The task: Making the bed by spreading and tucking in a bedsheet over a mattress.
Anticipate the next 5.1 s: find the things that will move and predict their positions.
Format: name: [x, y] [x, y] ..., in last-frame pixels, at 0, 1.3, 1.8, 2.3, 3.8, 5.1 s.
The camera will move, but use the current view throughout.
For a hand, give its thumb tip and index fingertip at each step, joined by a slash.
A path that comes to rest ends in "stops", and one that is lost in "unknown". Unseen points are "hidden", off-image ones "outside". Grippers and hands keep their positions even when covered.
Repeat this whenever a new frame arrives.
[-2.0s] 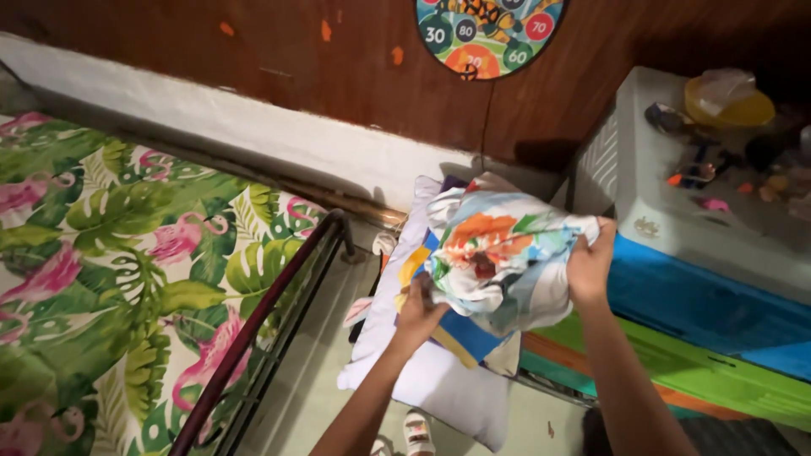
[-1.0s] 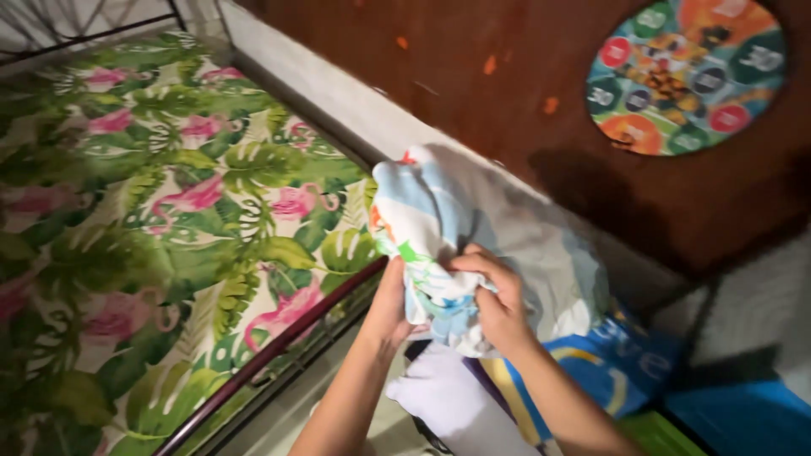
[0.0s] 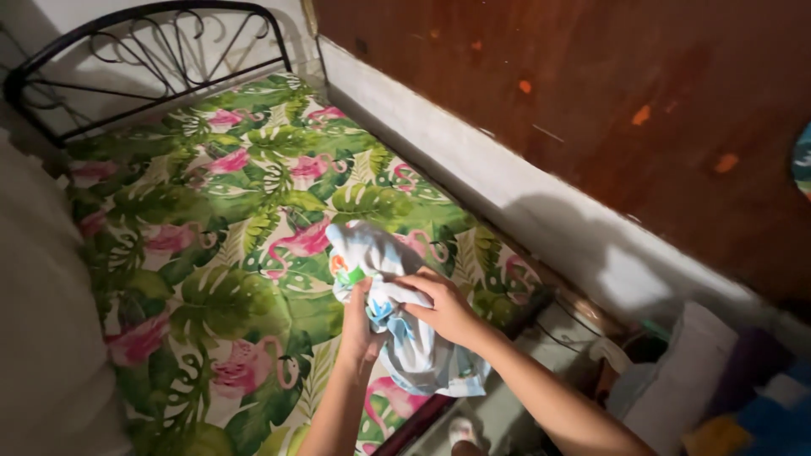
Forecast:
blue and white striped floral bedsheet: [403, 308] [397, 237] [361, 247] [372, 263] [360, 261] [358, 259]
left hand: [368, 281]/[384, 277] [317, 240]/[321, 240] [372, 247]/[331, 225] [348, 234]/[346, 224] [350, 209]/[356, 207] [361, 219]/[370, 228]
right hand: [407, 308]/[398, 283] [425, 184]/[415, 175] [388, 201]/[372, 197] [384, 200]/[384, 193] [380, 233]/[369, 211] [371, 214]/[367, 214]

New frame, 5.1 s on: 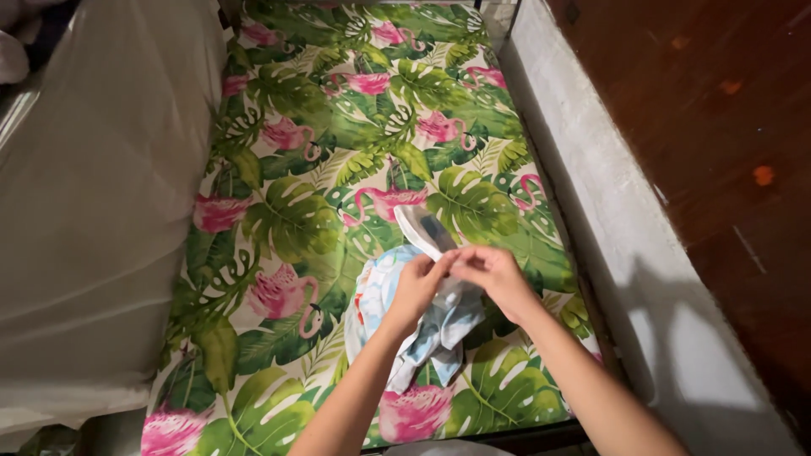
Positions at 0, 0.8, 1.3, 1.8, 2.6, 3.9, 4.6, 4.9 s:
blue and white striped floral bedsheet: [418, 301] [428, 305] [413, 287] [388, 292] [429, 307] [438, 288] [445, 263] [435, 297]
left hand: [447, 258]/[452, 269] [430, 263]/[437, 259] [322, 200]/[330, 202] [83, 226]/[83, 222] [455, 289]/[457, 276] [426, 263]/[411, 235] [411, 347]/[412, 343] [461, 251]/[464, 213]
right hand: [461, 264]/[457, 259] [485, 260]/[478, 263] [528, 255]/[525, 241] [581, 265]/[582, 251] [510, 244]/[495, 235] [462, 239]/[452, 234] [548, 145]/[540, 131] [510, 250]/[511, 248]

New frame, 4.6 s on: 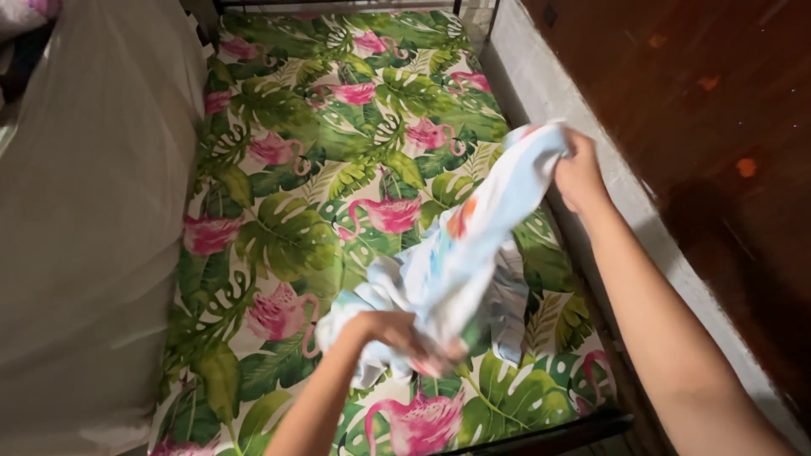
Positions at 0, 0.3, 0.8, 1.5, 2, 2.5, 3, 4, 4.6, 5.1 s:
blue and white striped floral bedsheet: [444, 272] [438, 309] [445, 314] [483, 281] [497, 260] [441, 312] [548, 279] [468, 317] [525, 282] [472, 298]
left hand: [413, 358]/[415, 353] [459, 260]/[460, 221] [465, 267]/[466, 250] [388, 241]/[395, 227] [361, 215]/[367, 196] [472, 286]/[465, 268] [456, 213]/[470, 190] [477, 248]/[475, 238] [466, 287]/[427, 287] [382, 252]/[368, 219]
right hand: [538, 150]/[529, 137] [511, 259]/[512, 258] [537, 274]/[513, 252] [688, 194]/[685, 182] [720, 182]/[733, 159] [489, 286]/[495, 278] [710, 226]/[718, 232] [486, 257]/[491, 251] [720, 150]/[710, 158] [605, 182]/[603, 179]

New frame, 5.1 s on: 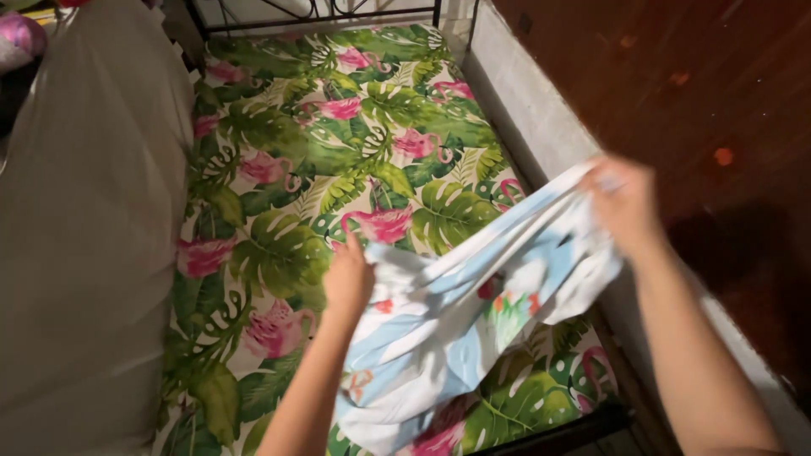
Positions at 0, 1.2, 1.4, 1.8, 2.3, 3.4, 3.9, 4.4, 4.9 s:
blue and white striped floral bedsheet: [463, 304] [469, 299] [459, 313] [443, 337] [530, 279] [518, 281] [540, 258] [456, 280] [465, 300]
left hand: [373, 264]/[357, 231] [426, 274]/[408, 259] [425, 259]/[425, 248] [464, 254]/[456, 250] [412, 352]/[415, 352] [271, 314]/[263, 317] [430, 287]/[433, 278] [344, 185]/[354, 193] [453, 261]/[460, 259]
right hand: [582, 181]/[580, 179] [596, 176]/[591, 179] [540, 215]/[547, 211] [473, 279]/[469, 264] [703, 145]/[705, 153] [741, 107]/[759, 106] [693, 84]/[733, 123] [559, 193]/[562, 143] [513, 199]/[504, 193]

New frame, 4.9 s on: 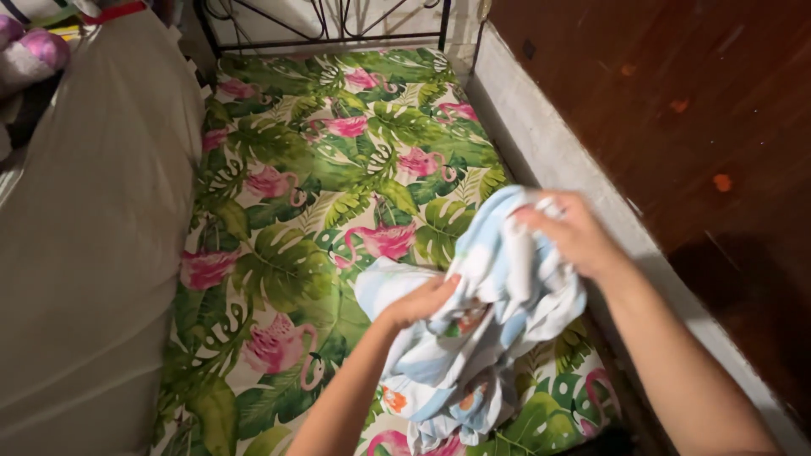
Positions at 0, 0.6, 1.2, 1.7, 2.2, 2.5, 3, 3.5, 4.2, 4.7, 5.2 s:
blue and white striped floral bedsheet: [471, 317] [525, 280] [544, 257] [530, 275] [454, 326] [432, 334] [431, 355] [339, 170] [357, 279] [366, 286] [363, 262]
left hand: [460, 278]/[466, 276] [325, 288]/[325, 290] [436, 337]/[437, 309] [300, 342]/[299, 341] [456, 299]/[457, 279] [320, 304]/[317, 313] [325, 365]/[315, 367] [247, 106]/[181, 79] [310, 336]/[288, 327] [364, 362]/[356, 355] [392, 283]/[394, 289]
right hand: [521, 218]/[512, 212] [716, 128]/[711, 126] [725, 106]/[705, 92] [781, 75]/[761, 66] [488, 223]/[477, 219] [545, 317]/[530, 295] [539, 341]/[532, 339] [422, 68]/[443, 24] [480, 320]/[489, 310] [469, 347]/[473, 344] [400, 269]/[392, 256]

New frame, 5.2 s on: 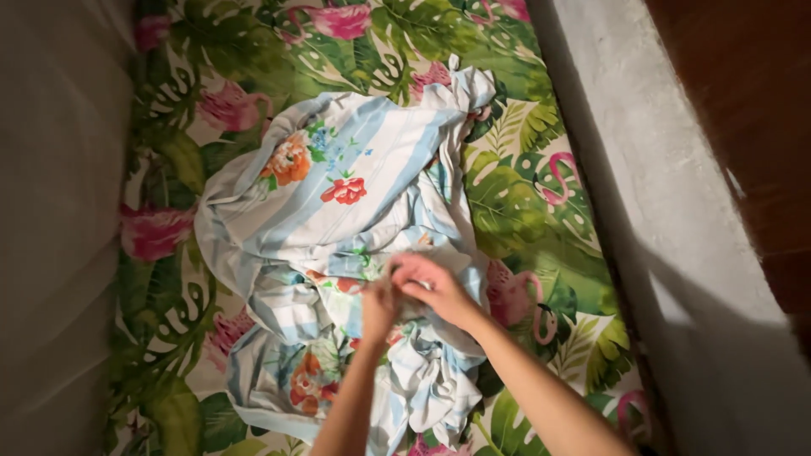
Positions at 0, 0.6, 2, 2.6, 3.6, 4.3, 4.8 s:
blue and white striped floral bedsheet: [355, 260] [356, 264] [385, 256] [396, 256] [398, 282] [385, 303] [329, 335]
left hand: [394, 281]/[396, 287] [316, 266]/[317, 253] [391, 389]/[382, 355] [272, 395]/[256, 381] [357, 317]/[374, 303] [212, 420]/[210, 395] outside/[60, 455]
right hand: [405, 288]/[396, 265] [475, 321]/[468, 317] [458, 307]/[460, 297] [612, 345]/[622, 317] [555, 440]/[535, 436] [464, 402]/[456, 393] [461, 437]/[461, 434]

